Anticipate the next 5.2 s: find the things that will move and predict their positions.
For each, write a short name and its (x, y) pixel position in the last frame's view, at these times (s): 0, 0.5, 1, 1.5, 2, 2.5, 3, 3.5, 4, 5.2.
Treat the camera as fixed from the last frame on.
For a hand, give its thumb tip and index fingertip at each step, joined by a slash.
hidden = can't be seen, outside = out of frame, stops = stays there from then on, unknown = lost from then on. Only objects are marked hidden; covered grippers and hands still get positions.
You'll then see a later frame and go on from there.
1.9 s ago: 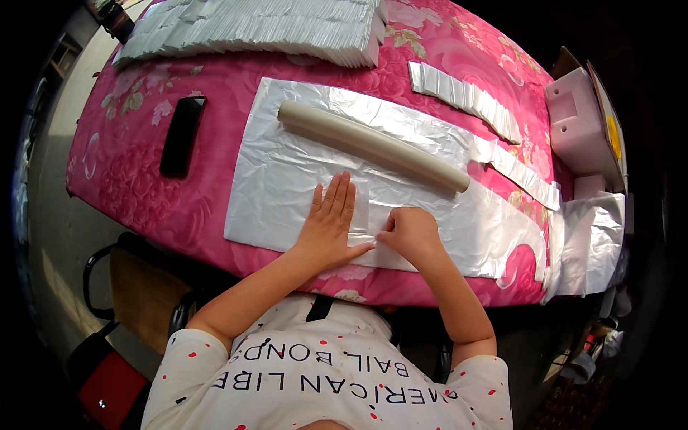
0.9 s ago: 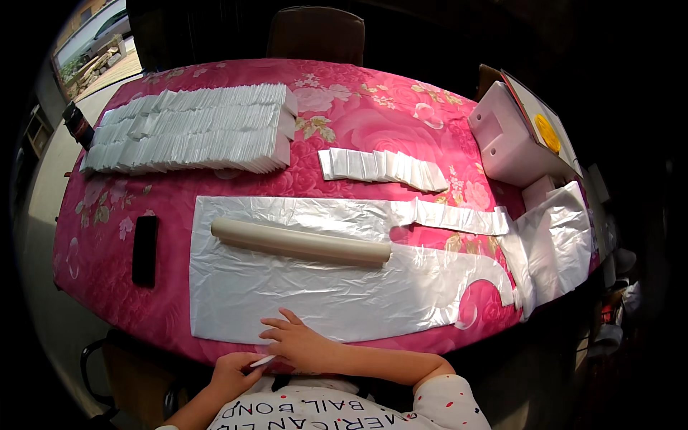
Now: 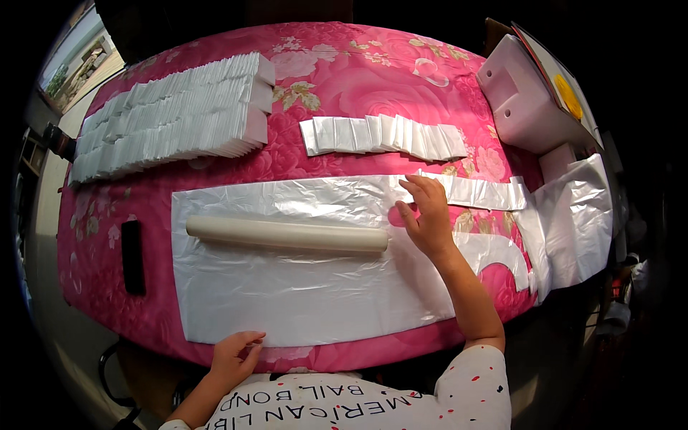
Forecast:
beige plastic tube: (287, 234) (287, 234) (288, 233) (376, 279) (385, 284) (381, 280) (388, 284) (383, 287) (384, 287) (390, 287)
thin white plastic bag: (312, 274) (322, 273) (325, 271) (319, 253) (336, 266) (321, 257) (316, 266) (319, 259) (325, 256) (305, 261)
left hand: (258, 348)/(261, 336) (266, 338)/(271, 323) (294, 247)/(307, 219) (378, 311)/(391, 306) (395, 322)/(403, 300) (235, 295)/(240, 295) (301, 286)/(308, 261) (371, 297)/(368, 261) (372, 298)/(369, 263) (349, 222)/(359, 212)
right hand: (398, 205)/(404, 183) (447, 233)/(448, 229) (427, 250)/(434, 226) (507, 256)/(514, 245) (432, 303)/(439, 300) (379, 358)/(401, 347) (382, 362)/(393, 357) (384, 324)/(396, 321) (407, 174)/(398, 170) (373, 294)/(375, 265)

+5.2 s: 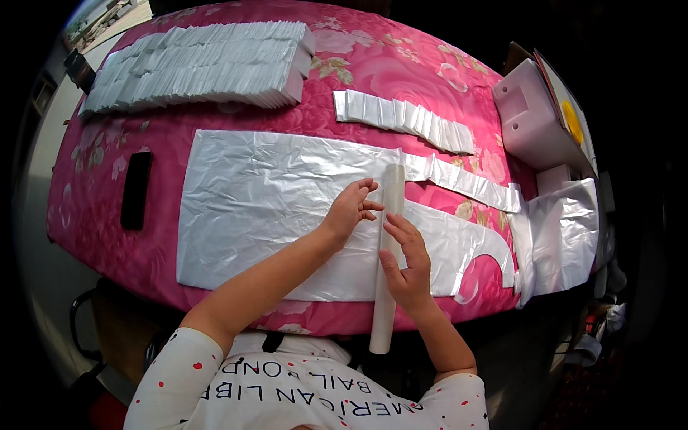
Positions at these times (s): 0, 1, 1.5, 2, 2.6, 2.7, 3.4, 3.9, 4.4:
beige plastic tube: (389, 258) (274, 233) (220, 221) (223, 248) (241, 290) (241, 292) (240, 297) (243, 298) (249, 322)
thin white plastic bag: (312, 220) (248, 221) (206, 213) (201, 234) (244, 258) (244, 258) (241, 267) (245, 268) (334, 212)
left hand: (364, 186)/(372, 182) (165, 257)/(198, 259) (220, 314)/(183, 281) (182, 356)/(230, 332) (201, 337)/(234, 346) (199, 340)/(234, 350) (196, 341)/(232, 358) (203, 346)/(237, 351) (210, 371)/(220, 361)
right hand: (381, 252)/(387, 223) (263, 271)/(248, 239) (190, 219)/(186, 186) (197, 188)/(206, 172) (294, 164)/(300, 161) (300, 167)/(300, 168) (263, 221)/(266, 222) (260, 214)/(269, 222) (382, 145)/(380, 152)

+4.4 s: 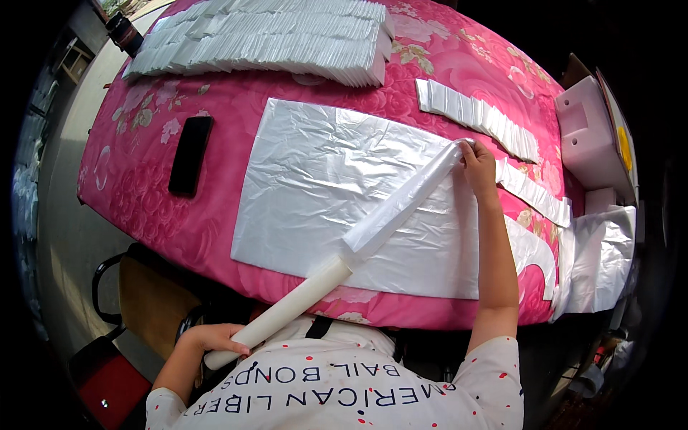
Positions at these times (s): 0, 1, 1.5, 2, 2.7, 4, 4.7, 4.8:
beige plastic tube: (296, 303) (371, 239) (415, 222) (420, 232) (404, 235) (390, 167) stops
thin white plastic bag: (403, 202) (373, 205) (362, 215) (366, 215) (376, 234) (367, 250) (374, 221) (374, 221)
left hand: (250, 352)/(259, 341) (337, 316)/(352, 271) (342, 320)/(356, 275) (347, 269)/(334, 224) (345, 320)/(368, 290) (345, 303)/(362, 255) (365, 269)/(367, 227) (364, 265)/(368, 225)
right hand: (459, 142)/(456, 148) (417, 140)/(415, 139) (419, 243)/(426, 211) (425, 257)/(438, 226) (414, 248)/(412, 221) (381, 275)/(369, 259) (380, 241)/(388, 229) (381, 240)/(393, 215)

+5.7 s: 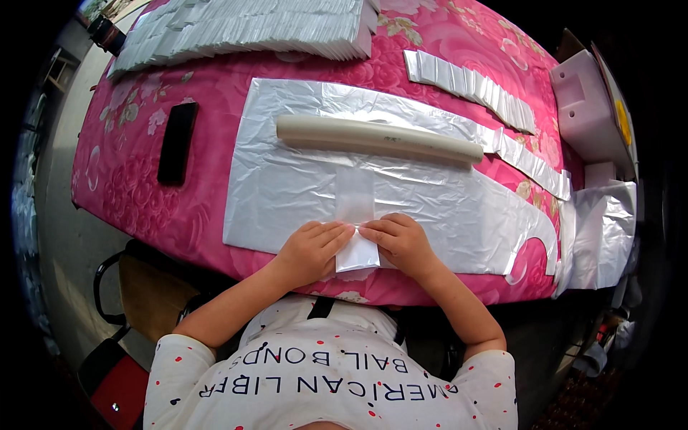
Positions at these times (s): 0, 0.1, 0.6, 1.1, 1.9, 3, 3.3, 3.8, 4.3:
thin white plastic bag: (356, 228) (356, 220) (354, 197) (364, 197) hidden (527, 120) hidden hidden hidden
bunch of folded white plastic bags: (473, 86) (473, 86) (473, 86) (473, 86) (473, 86) (473, 86) (461, 92) (451, 78) (448, 90)
left hand: (335, 252)/(350, 229) (337, 245)/(347, 218) (340, 205)/(324, 166) (378, 231)/(357, 173) (263, 252)/(277, 249) (395, 101)/(380, 84) (415, 71)/(388, 66) (465, 84)/(448, 80) (439, 105)/(434, 93)
right hand: (375, 239)/(363, 228) (374, 229)/(368, 222) (369, 198)/(375, 215) (368, 198)/(376, 216) (304, 211)/(312, 172) (532, 126)/(532, 125) (509, 112)/(518, 109) (456, 84)/(467, 79) (449, 113)/(484, 85)

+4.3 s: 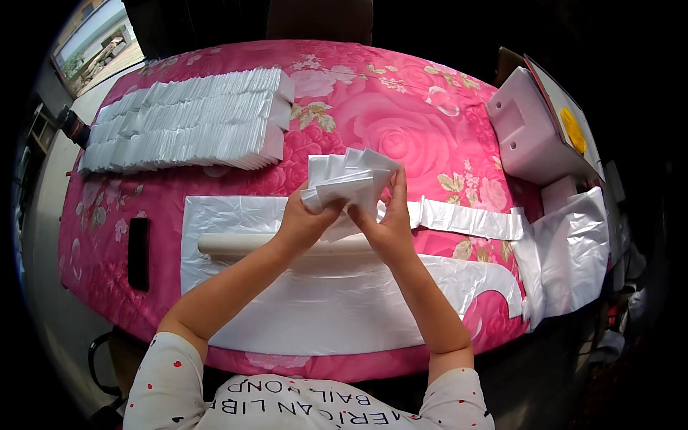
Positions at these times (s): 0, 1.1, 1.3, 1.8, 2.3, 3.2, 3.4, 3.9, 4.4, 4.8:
bunch of folded white plastic bags: (348, 185) (294, 321) (296, 329) (281, 382) (278, 331) (286, 331) (301, 259) (314, 73) (298, 84) (294, 82)
left hand: (342, 202)/(339, 188) (305, 332)/(277, 290) (298, 366)/(274, 297) (270, 389)/(298, 337) (285, 346)/(277, 287) (293, 347)/(282, 290) (286, 338)/(264, 278) (280, 329)/(259, 278) (279, 324)/(263, 277) (276, 322)/(265, 277)
right hand: (352, 209)/(392, 164) (296, 332)/(292, 308) (303, 350)/(289, 316) (309, 380)/(266, 367) (298, 362)/(298, 307) (308, 343)/(306, 324) (324, 278)/(332, 260) (327, 86)/(336, 84) (312, 109)/(330, 73) (304, 107)/(318, 74)

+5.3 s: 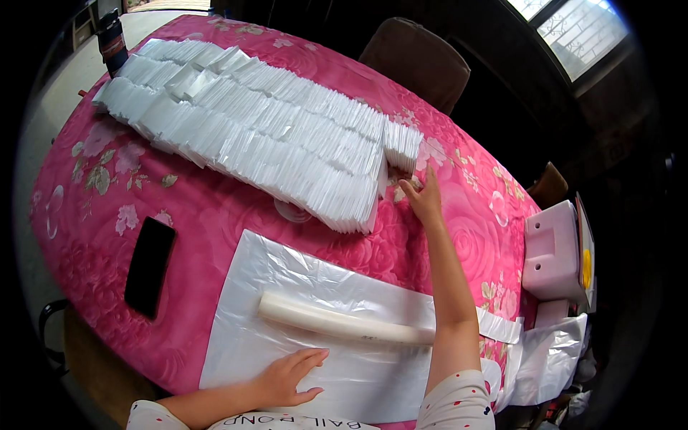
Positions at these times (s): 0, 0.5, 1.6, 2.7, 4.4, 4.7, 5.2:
beige plastic tube: (348, 327) (363, 333) (389, 391) (409, 395) (413, 400) stops
thin white plastic bag: hidden (342, 360) (341, 322) (356, 358) (355, 334) (378, 358) (356, 350)
left hand: (320, 390)/(327, 353) (320, 372)/(335, 356) (373, 407)/(395, 377) (287, 360)/(285, 359) unknown
right hand: (399, 185)/(424, 165) (389, 361)/(401, 336) (482, 366)/(490, 357) outside/(396, 424) (486, 296)/(483, 290) (545, 315)/(545, 300) (254, 358)/(256, 324)

